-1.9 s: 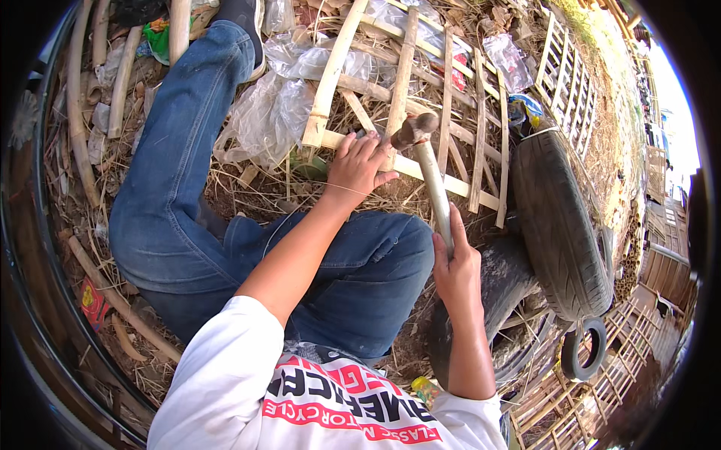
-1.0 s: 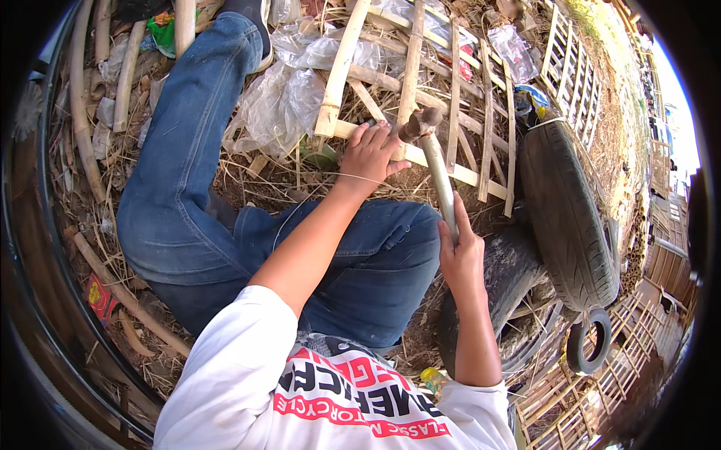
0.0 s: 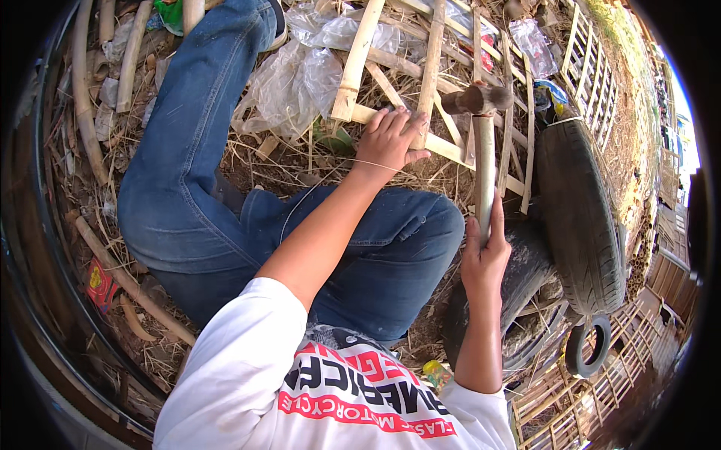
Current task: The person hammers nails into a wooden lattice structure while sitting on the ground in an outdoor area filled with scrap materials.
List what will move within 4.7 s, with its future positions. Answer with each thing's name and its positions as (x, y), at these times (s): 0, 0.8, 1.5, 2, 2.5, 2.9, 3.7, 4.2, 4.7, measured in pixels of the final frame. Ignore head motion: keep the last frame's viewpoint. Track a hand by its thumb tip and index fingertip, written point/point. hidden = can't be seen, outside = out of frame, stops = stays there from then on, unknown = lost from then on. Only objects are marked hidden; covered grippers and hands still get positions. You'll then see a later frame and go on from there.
hammer with pale handle: (484, 152) (489, 148) (464, 161) (461, 152) (467, 155) (468, 158) (482, 159) (474, 152) (485, 157)
left hand: (430, 155)/(422, 116) (430, 155)/(425, 116) (419, 163)/(419, 117) (420, 166)/(420, 117) (420, 166)/(421, 117) (425, 166)/(417, 124) (424, 166)/(421, 111) (420, 169)/(419, 99) (422, 171)/(424, 99)
right hand: (466, 219)/(487, 187) (479, 212)/(501, 181) (462, 208)/(472, 201) (470, 204)/(473, 198) (468, 207)/(470, 204) (474, 213)/(473, 213) (484, 212)/(481, 215) (477, 201)/(476, 207) (489, 209)/(482, 214)

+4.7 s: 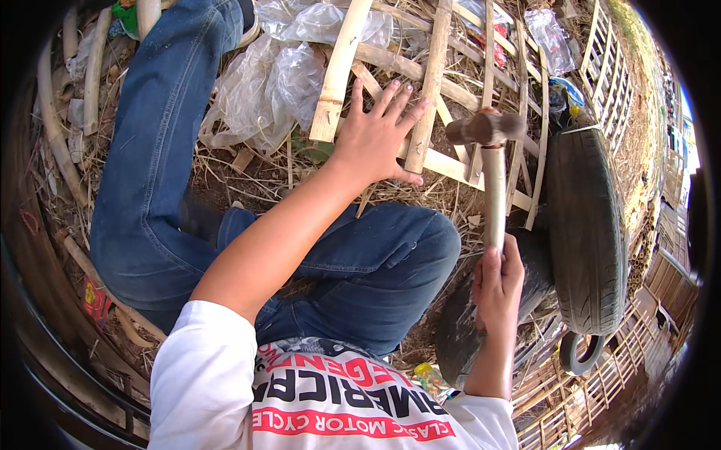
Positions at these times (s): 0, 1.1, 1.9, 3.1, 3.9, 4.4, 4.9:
hammer with pale handle: (495, 182) (470, 184) (511, 182) (440, 282) (452, 271) stops
bamboo lattice panel: (464, 70) (464, 70) (464, 70) (464, 70) (466, 91) (460, 90) (463, 79)
left hand: (419, 184)/(426, 99) (414, 182)/(424, 100) (418, 181)/(432, 99) (330, 47)/(324, 73) (322, 37)/(322, 60) (332, 39)/(333, 56) (340, 37)/(343, 52)
right hand: (492, 242)/(484, 243) (466, 240)/(467, 235) (497, 240)/(486, 241) (432, 307)/(426, 309) (436, 218)/(447, 204) (409, 152)/(420, 151) (417, 155)/(432, 158)

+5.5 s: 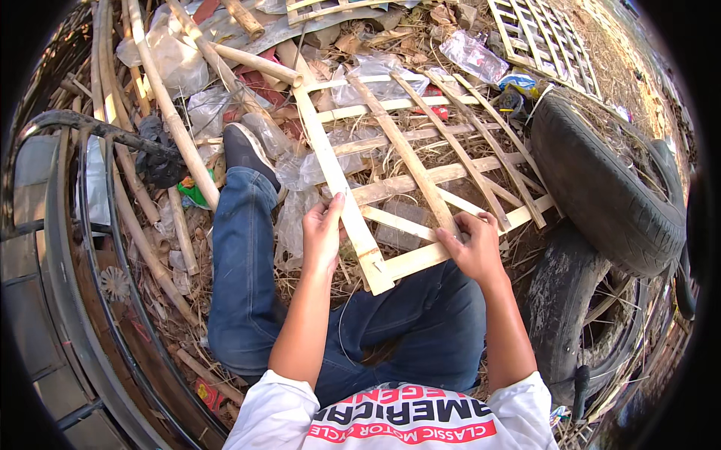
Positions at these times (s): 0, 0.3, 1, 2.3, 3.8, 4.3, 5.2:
bamboo lattice panel: (426, 161) (421, 160) (392, 231) (429, 157) stops
left hand: (340, 197)/(347, 201) (339, 191)/(345, 197) (259, 299)/(285, 277) (421, 253)/(379, 232) (331, 228)/(316, 199) (340, 204)/(327, 184) (326, 213)/(324, 194)
right hand: (441, 235)/(455, 228) (442, 232)/(458, 229) (417, 344)/(437, 331) (409, 233)/(427, 231) (427, 231)/(441, 218) (394, 229)/(391, 210) (399, 226)/(391, 215)

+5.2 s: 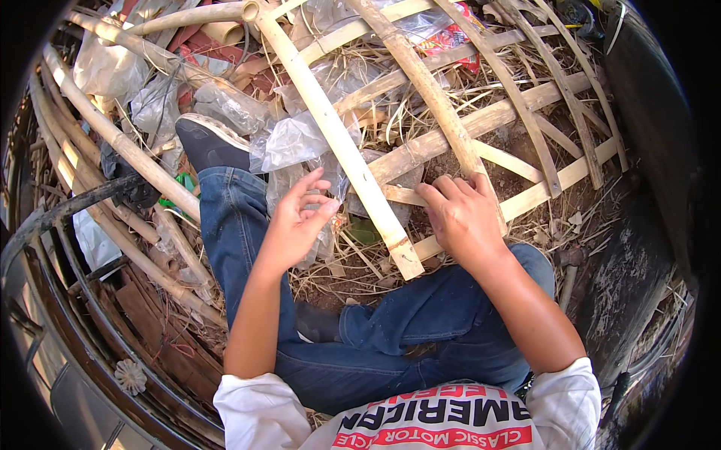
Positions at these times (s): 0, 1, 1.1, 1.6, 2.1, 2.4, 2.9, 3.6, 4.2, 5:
left hand: (331, 204)/(324, 173) (356, 204)/(341, 172) (367, 207)/(328, 164) (403, 230)/(350, 157) (389, 220)/(325, 161) (349, 262)/(281, 222) (305, 278)/(248, 256) (306, 280)/(255, 259) (308, 289)/(254, 264) (430, 353)/(423, 333)
right hand: (438, 207)/(425, 192) (435, 209)/(424, 189) (433, 211)/(424, 188) (488, 234)/(501, 207) (557, 331)/(574, 320) (545, 323)/(563, 312) (555, 335)/(565, 327) (535, 322)/(541, 311) (542, 326)/(547, 321) (551, 355)/(549, 352)

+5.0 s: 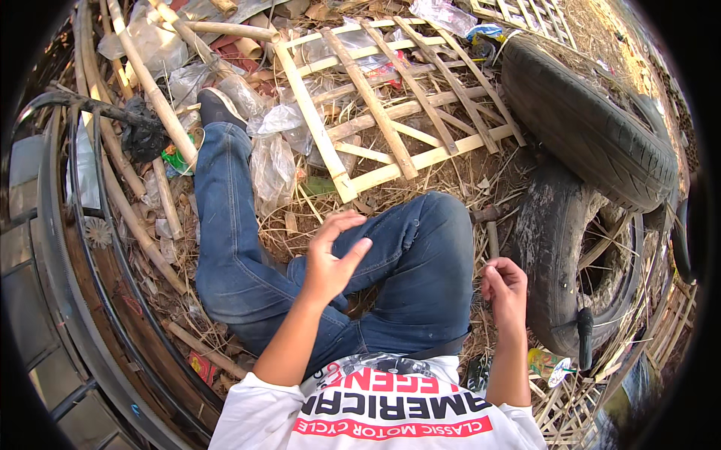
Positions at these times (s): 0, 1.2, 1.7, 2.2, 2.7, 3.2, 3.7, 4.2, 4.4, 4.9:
small metal nail: hidden (324, 151) (325, 147) (328, 143) (331, 143) (331, 143) (331, 143) (335, 143) (336, 143) (328, 140)
left hand: (369, 244)/(362, 220) (326, 151)/(321, 149) (326, 149)/(323, 145) (329, 151)/(325, 145) (334, 149)/(327, 145) (335, 148)/(326, 145) (334, 148)/(327, 144) (337, 146)/(327, 145) (333, 145)/(326, 145) (331, 141)/(320, 144)
right hand: (485, 270)/(483, 271) (366, 148)/(368, 147) (358, 135)/(359, 136) (333, 139)/(337, 135) (333, 142)/(339, 144) (334, 141)/(340, 141) (334, 142)/(340, 143) (442, 154)/(440, 160) (498, 220)/(498, 223) (493, 267)/(500, 259)

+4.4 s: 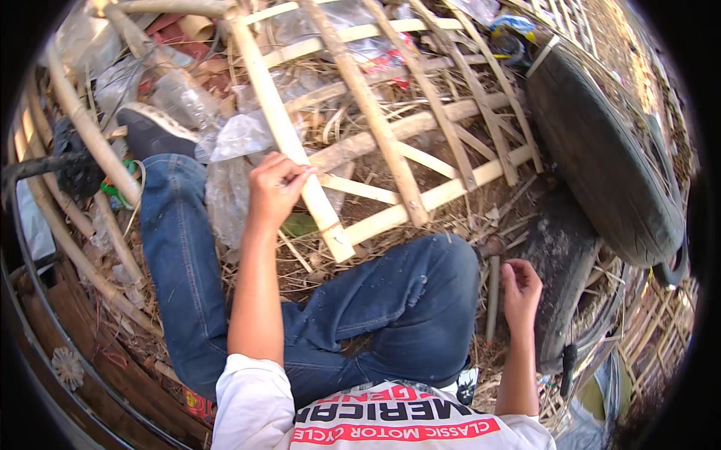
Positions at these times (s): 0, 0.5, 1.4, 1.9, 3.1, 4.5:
hammer with pale handle: (493, 287) (488, 270) (353, 195) (359, 192) (362, 183) (366, 186)
left hand: (305, 171)/(295, 173) (301, 164)/(287, 171) (315, 168)/(300, 170) (316, 166)/(306, 166) stops
right hand: (504, 264)/(503, 264) (485, 287)/(492, 278) (364, 238)/(363, 190) (369, 243)/(368, 200) (370, 235)/(370, 193) (370, 238)/(373, 198)

